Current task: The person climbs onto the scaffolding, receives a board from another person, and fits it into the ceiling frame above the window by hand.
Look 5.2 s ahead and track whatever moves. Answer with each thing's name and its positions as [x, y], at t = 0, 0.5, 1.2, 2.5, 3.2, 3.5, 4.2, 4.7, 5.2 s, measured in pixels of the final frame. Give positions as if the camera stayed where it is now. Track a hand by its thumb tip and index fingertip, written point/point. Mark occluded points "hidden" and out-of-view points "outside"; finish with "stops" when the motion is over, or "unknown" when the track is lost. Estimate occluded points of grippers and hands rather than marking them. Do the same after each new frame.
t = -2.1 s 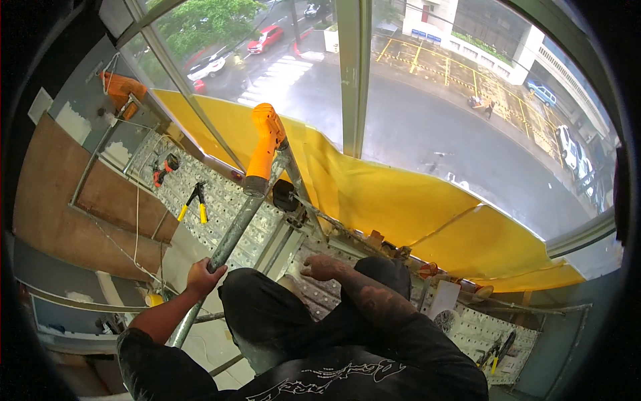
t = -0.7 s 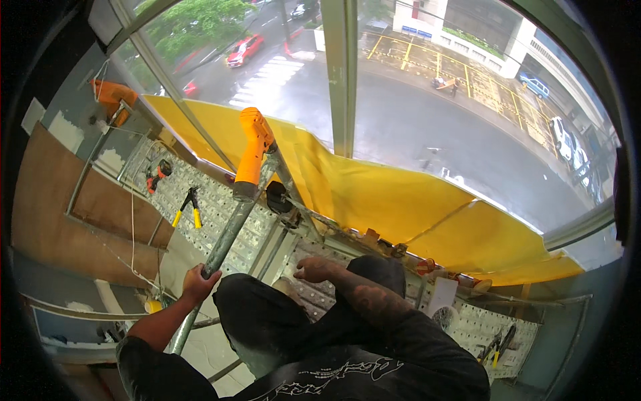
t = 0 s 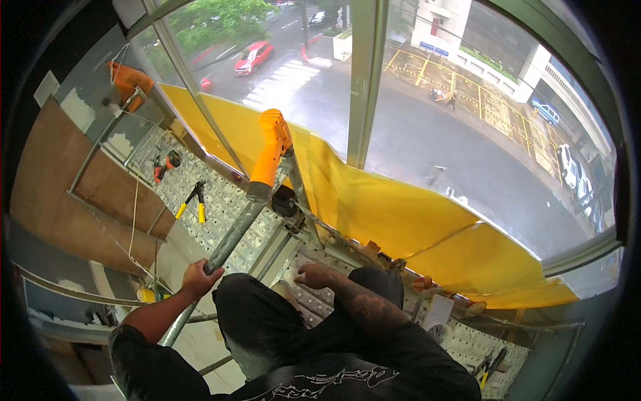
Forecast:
left hand: [223, 269]/[209, 268] [222, 270]/[208, 269] [214, 266]/[203, 274] [212, 279]/[199, 275] [204, 288]/[192, 273] [208, 297]/[192, 283] [204, 272]/[202, 270] [225, 278]/[226, 274] [230, 268]/[236, 266]
right hand: [296, 277]/[301, 270] [296, 278]/[301, 271] [305, 276]/[316, 279] [286, 308]/[291, 303] [266, 345]/[268, 334] [277, 344]/[290, 335] [252, 354]/[276, 351] [268, 358]/[286, 355] [296, 377]/[313, 375]

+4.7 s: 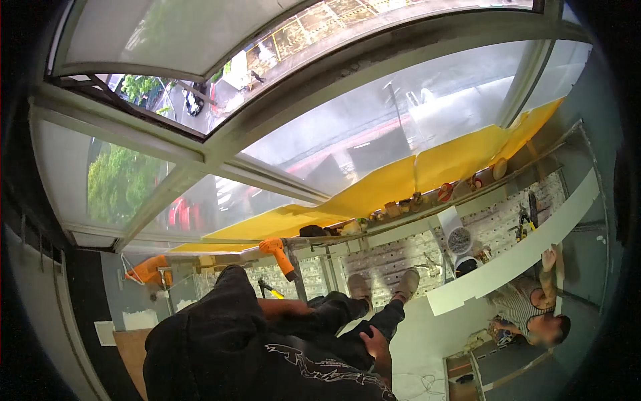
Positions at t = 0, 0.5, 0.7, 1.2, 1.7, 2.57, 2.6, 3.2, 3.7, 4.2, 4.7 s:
long white board: [527, 255] [527, 255] [527, 255] [527, 255] [527, 255] [527, 255] [527, 255] [527, 255] [527, 255] [466, 315] [491, 288]
right hand: [361, 332]/[372, 323] [374, 330]/[387, 323] [385, 326]/[399, 318] [408, 300]/[423, 288] [388, 315]/[401, 299] [416, 338]/[418, 336] [420, 337]/[420, 336] [415, 354]/[415, 357] [427, 364]/[436, 367] [448, 345]/[478, 342] [489, 322]/[490, 323]

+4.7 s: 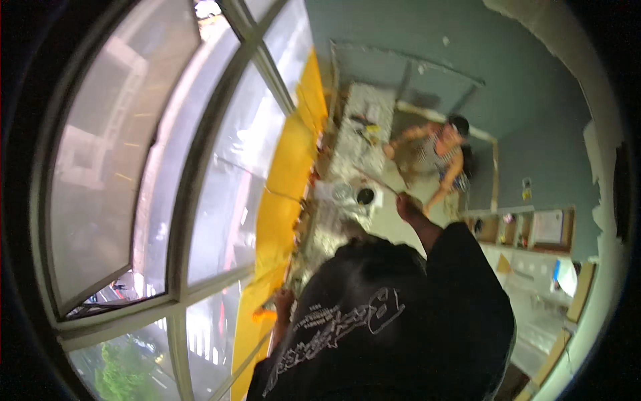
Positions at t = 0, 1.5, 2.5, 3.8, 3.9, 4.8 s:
long white board: [383, 184] [378, 154] [310, 96] [244, 139] [236, 116] hidden
left hand: [292, 287]/[291, 289] [279, 254]/[280, 256] [331, 242]/[298, 209] [187, 293]/[175, 273] [176, 294]/[161, 277] unknown
right hand: [397, 197]/[399, 196] [389, 170]/[390, 171] [357, 145]/[357, 128] [265, 138]/[229, 120] [249, 93]/[204, 75] unknown

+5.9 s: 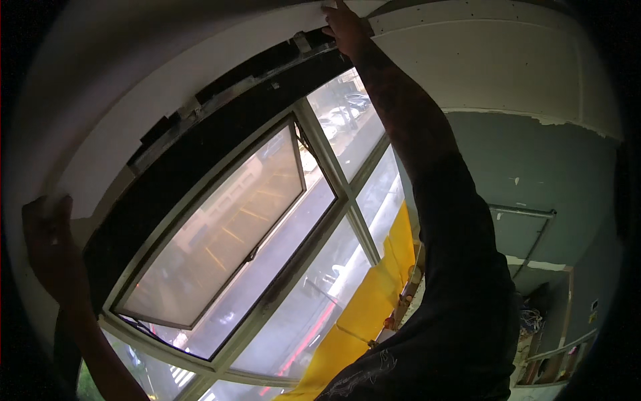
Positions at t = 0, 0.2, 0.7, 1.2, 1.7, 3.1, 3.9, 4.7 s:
long white board: [175, 80] [191, 83] [209, 73] [210, 69] [187, 85] [191, 91] [190, 98] hidden
left hand: [63, 203]/[50, 198] [81, 176]/[68, 171] [95, 146]/[85, 139] [95, 129]/[79, 122] [110, 123]/[92, 115] [122, 123]/[104, 133] [134, 154]/[117, 152] [158, 229]/[152, 215]
right hand: [323, 21]/[331, 2] [325, 9]/[325, 6] [319, 24]/[317, 15] [312, 27]/[312, 15] [290, 16]/[289, 9] [236, 48]/[242, 37] [249, 85]/[231, 52] [357, 286]/[356, 264]

